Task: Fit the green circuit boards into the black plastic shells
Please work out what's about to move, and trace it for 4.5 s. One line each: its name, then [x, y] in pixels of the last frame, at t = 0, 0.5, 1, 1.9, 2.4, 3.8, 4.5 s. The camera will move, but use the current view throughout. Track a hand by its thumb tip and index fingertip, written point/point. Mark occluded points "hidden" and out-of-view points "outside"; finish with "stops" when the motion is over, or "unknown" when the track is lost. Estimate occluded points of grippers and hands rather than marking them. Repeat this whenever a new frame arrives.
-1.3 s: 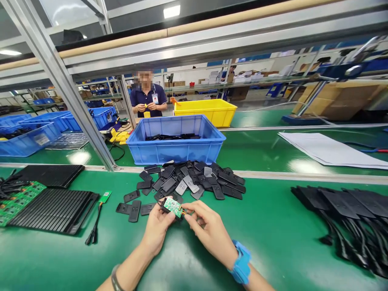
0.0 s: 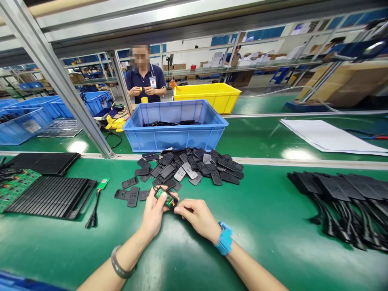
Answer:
green circuit board with cables: [166, 198] [165, 196] [176, 197] [175, 198] [178, 199] hidden hidden
black plastic shell base: [166, 198] [166, 196] [176, 196] [175, 196] [177, 199] hidden hidden
black plastic shell cover: hidden hidden hidden [186, 183] [182, 204] [221, 171] [263, 188]
left hand: [167, 192]/[166, 188] [167, 192]/[165, 188] [187, 213]/[180, 192] [186, 210]/[181, 195] [190, 223]/[186, 201] [186, 217]/[176, 188] [94, 198]/[94, 194]
right hand: [174, 207]/[181, 221] [172, 204]/[178, 214] [191, 180]/[193, 172] [197, 183]/[191, 182] [187, 195]/[187, 193] [221, 182]/[223, 168] [191, 193]/[185, 185]

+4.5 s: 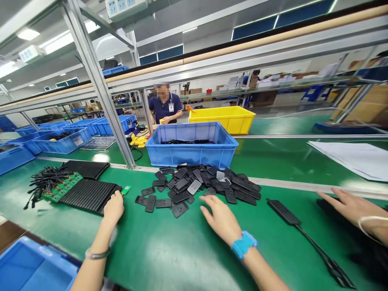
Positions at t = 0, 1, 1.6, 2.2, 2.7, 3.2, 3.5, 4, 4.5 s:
green circuit board with cables: [125, 190] [197, 187] [187, 191] [181, 197] [179, 200] [179, 200] [179, 201] [176, 197] [182, 198]
black plastic shell base: hidden [180, 187] [182, 200] [181, 201] [180, 202] [179, 202] [180, 203] [175, 198] [181, 198]
left hand: [120, 200]/[120, 197] [187, 193]/[184, 186] [182, 196]/[186, 194] [185, 202]/[182, 189] [182, 196]/[182, 195] [182, 197]/[181, 196] [182, 198]/[181, 197] [179, 195]/[179, 198] [189, 207]/[184, 198]
right hand: [203, 206]/[198, 199] [206, 200]/[199, 189] [197, 204]/[196, 199] [192, 210]/[192, 207] [186, 214]/[191, 220] [187, 212]/[190, 222] [187, 211]/[189, 221] [196, 203]/[195, 200] [202, 207]/[209, 196]

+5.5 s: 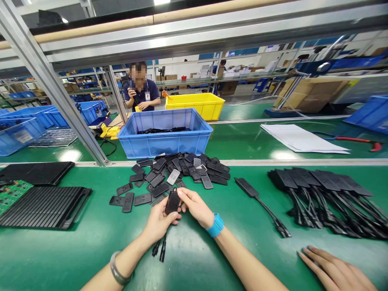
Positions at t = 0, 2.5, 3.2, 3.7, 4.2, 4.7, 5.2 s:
black plastic shell cover: [173, 202] [249, 182] stops
panel of green circuit boards with cables: [13, 194] hidden [171, 192] [174, 193] [174, 197] [173, 193] [176, 194]
right hand: [177, 191]/[175, 196] [156, 224]/[150, 210] [179, 188]/[172, 193] [176, 190]/[175, 195] [171, 195]/[171, 200] [168, 198]/[170, 194] [172, 194]/[170, 187]

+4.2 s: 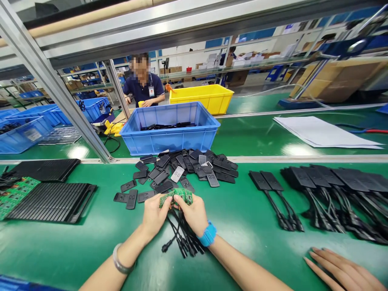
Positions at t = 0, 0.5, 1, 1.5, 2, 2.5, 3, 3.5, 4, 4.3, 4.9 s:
green circuit board with cables: hidden hidden hidden [168, 203] [177, 194] [177, 185] [171, 192] [166, 195] [165, 197] [163, 197] [161, 197]
black plastic shell base: hidden hidden hidden hidden hidden [161, 177] [162, 191] [162, 193] [165, 196] [163, 197] [161, 197]
green circuit board with cables: hidden hidden hidden [151, 189] [109, 192] [113, 196] stops
bunch of green circuit boards with cables: hidden hidden hidden [148, 190] [101, 190] stops
left hand: [171, 197]/[172, 200] [174, 200]/[176, 196] [180, 205]/[175, 189] [161, 193]/[156, 184] [107, 199]/[101, 180] [162, 181]/[161, 174] [169, 196]/[168, 182] [168, 196]/[168, 182] [166, 192]/[166, 190] [164, 192]/[162, 188] [165, 193]/[162, 189]
right hand: [174, 194]/[175, 198] [172, 196]/[173, 193] [175, 193]/[173, 185] [171, 199]/[168, 207] [178, 196]/[178, 195] [186, 190]/[181, 182] [182, 196]/[176, 192] [177, 201]/[171, 195] [172, 205]/[174, 200] [171, 205]/[179, 217] [170, 204]/[172, 216]

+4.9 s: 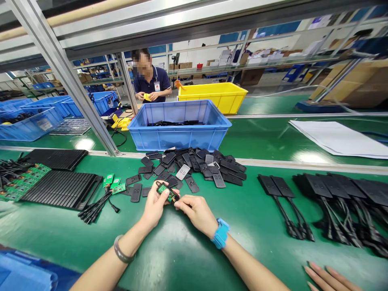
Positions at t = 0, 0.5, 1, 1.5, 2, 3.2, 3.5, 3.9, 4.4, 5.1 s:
green circuit board with cables: [166, 192] [166, 195] [170, 192] [175, 191] hidden hidden hidden hidden hidden hidden
black plastic shell base: [166, 192] [166, 194] [171, 192] [175, 191] hidden hidden hidden hidden hidden hidden
black plastic shell cover: [192, 184] [192, 184] [192, 183] [183, 195] [179, 198] [197, 193] [246, 204] stops
green circuit board with cables: [119, 188] [119, 188] [119, 188] [119, 188] [119, 188] [119, 188] [119, 186] [132, 176] [187, 181] [175, 189]
black plastic shell base: hidden hidden hidden hidden hidden hidden hidden hidden [154, 158] [166, 187]
left hand: [170, 189]/[167, 185] [170, 192]/[166, 187] [180, 199]/[176, 185] [187, 210]/[184, 195] [188, 211]/[186, 197] [189, 224]/[191, 200] [120, 191]/[120, 184] [125, 190]/[124, 186] [160, 170]/[159, 161] [172, 190]/[172, 181]
right hand: [175, 201]/[176, 212] [172, 199]/[178, 211] [194, 187]/[190, 182] [187, 190]/[186, 185] [184, 193]/[183, 186] [198, 196]/[195, 186] [211, 189]/[210, 181] [176, 205]/[170, 199] [192, 185]/[186, 189] [185, 198]/[176, 194]

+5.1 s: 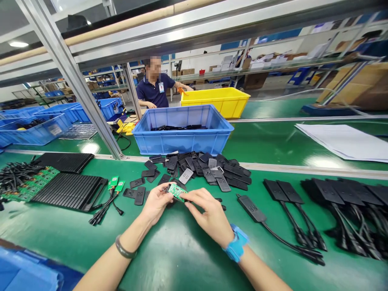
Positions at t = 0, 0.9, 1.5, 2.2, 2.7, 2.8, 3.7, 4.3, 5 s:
green circuit board with cables: [178, 192] [171, 198] [173, 197] [167, 194] [176, 196] [176, 195] [176, 193] hidden hidden
black plastic shell base: [169, 190] [171, 198] [172, 196] [166, 194] [175, 194] [174, 193] [175, 192] hidden hidden
black plastic shell cover: hidden hidden hidden hidden hidden hidden [187, 193] [183, 202] [232, 190]
left hand: [175, 193]/[175, 184] [175, 193]/[175, 191] [171, 192]/[169, 189] [168, 188]/[168, 189] [185, 208]/[178, 192] [184, 206]/[179, 193] [186, 209]/[182, 194] [192, 215]/[191, 206] [184, 215]/[186, 192]
right hand: [188, 201]/[179, 197] [181, 205]/[178, 202] [180, 204]/[182, 214] [183, 198]/[185, 203] [226, 186]/[222, 179] [227, 186]/[222, 184] [194, 188]/[190, 187] [187, 192]/[187, 196] [227, 196]/[223, 187]

